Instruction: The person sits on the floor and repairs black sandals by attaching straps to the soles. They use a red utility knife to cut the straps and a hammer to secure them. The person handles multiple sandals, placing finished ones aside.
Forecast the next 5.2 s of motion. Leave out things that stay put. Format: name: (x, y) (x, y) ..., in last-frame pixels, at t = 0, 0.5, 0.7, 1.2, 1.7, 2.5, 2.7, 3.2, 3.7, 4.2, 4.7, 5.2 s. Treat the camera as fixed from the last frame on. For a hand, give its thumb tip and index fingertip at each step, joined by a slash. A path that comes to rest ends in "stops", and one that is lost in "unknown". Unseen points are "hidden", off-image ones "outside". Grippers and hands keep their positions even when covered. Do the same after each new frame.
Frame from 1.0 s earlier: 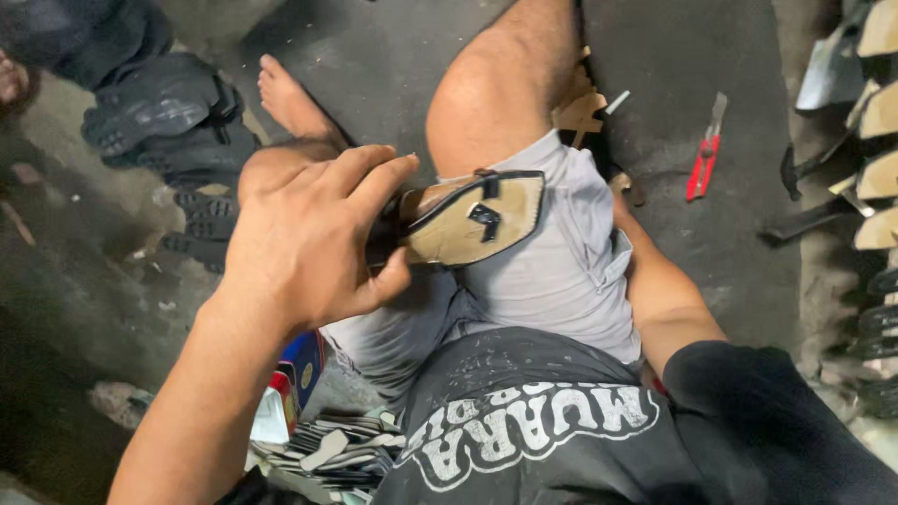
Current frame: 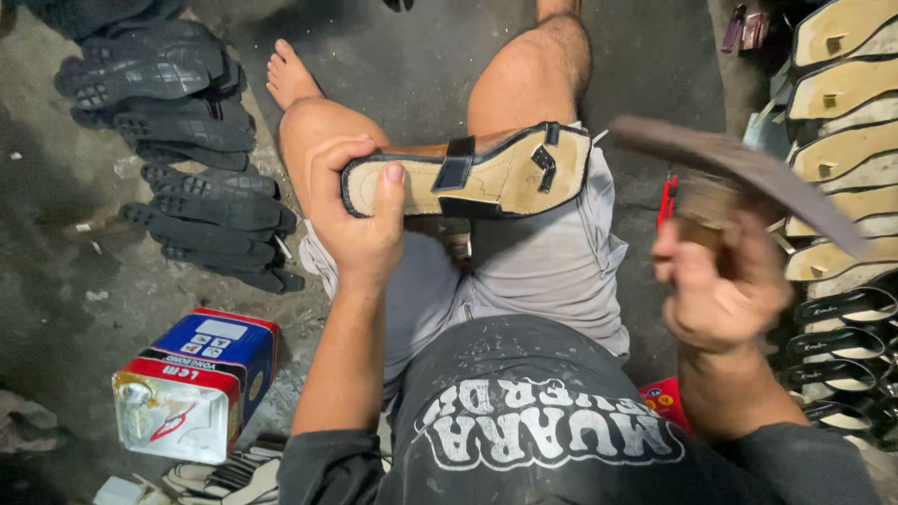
black sandal with tan underside: (466, 180) (464, 178) (465, 177) (467, 171) (464, 175) (475, 158) (471, 158) (465, 149) (466, 150) (488, 145) (480, 151) (476, 151)
brown wooden shoe last: (432, 149) (429, 147) (430, 148) (428, 143) (434, 149) (440, 132) (429, 139) (406, 146) (406, 143) (452, 126) stops
hammer with wooden handle: hidden (586, 223) (725, 215) (607, 206) (426, 284) (653, 92) (698, 106) (669, 92) (669, 92) hidden hidden hidden
flat tan strip: hidden hidden hidden hidden hidden hidden hidden hidden (601, 107) (551, 167) (505, 165) (490, 163)
left hand: (391, 164)/(365, 148) (391, 162)/(366, 149) (391, 159)/(366, 146) (391, 149)/(364, 135) (388, 157)/(368, 146) (393, 160)/(366, 139) (396, 171)/(360, 144) (401, 132)/(340, 120) (398, 146)/(342, 128) (416, 164)/(381, 125) (444, 160)/(394, 131) (429, 155)/(391, 135)
right hand: (664, 248)/(706, 196) (631, 268)/(662, 227) (660, 233)/(725, 200) (613, 266)/(636, 219) (549, 271)/(542, 250) (664, 169)/(703, 118) (663, 144)/(684, 104) (599, 101)/(596, 95) (605, 115)/(614, 114) (593, 174)/(608, 145) (528, 184)/(535, 132) (529, 162)/(533, 108)

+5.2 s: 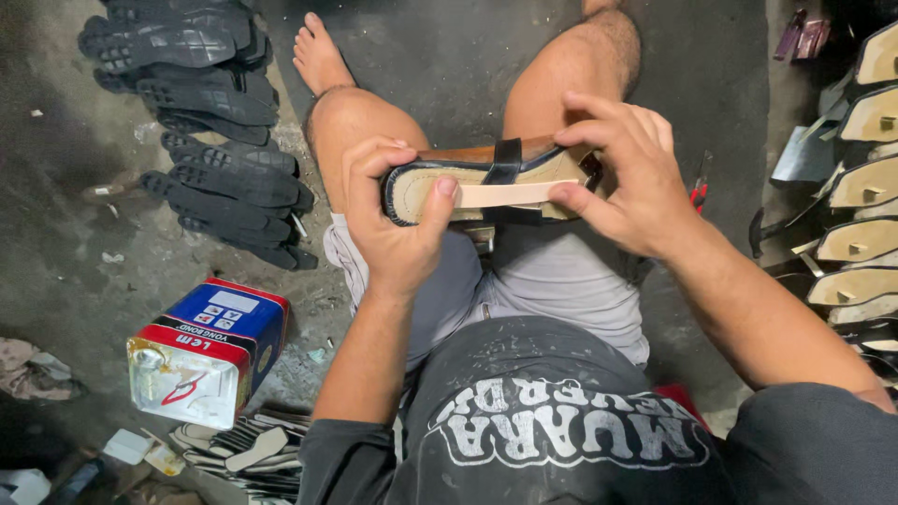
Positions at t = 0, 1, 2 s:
black sandal with tan underside: (498, 180) (279, 220) (403, 198)
brown wooden shoe last: (480, 151) (472, 242) (468, 308)
left hand: (448, 182)/(410, 160) (178, 264)/(251, 166) (253, 172)/(358, 111)
right hand: (553, 192)/(563, 137) (536, 292)/(519, 246) (521, 284)/(498, 266)

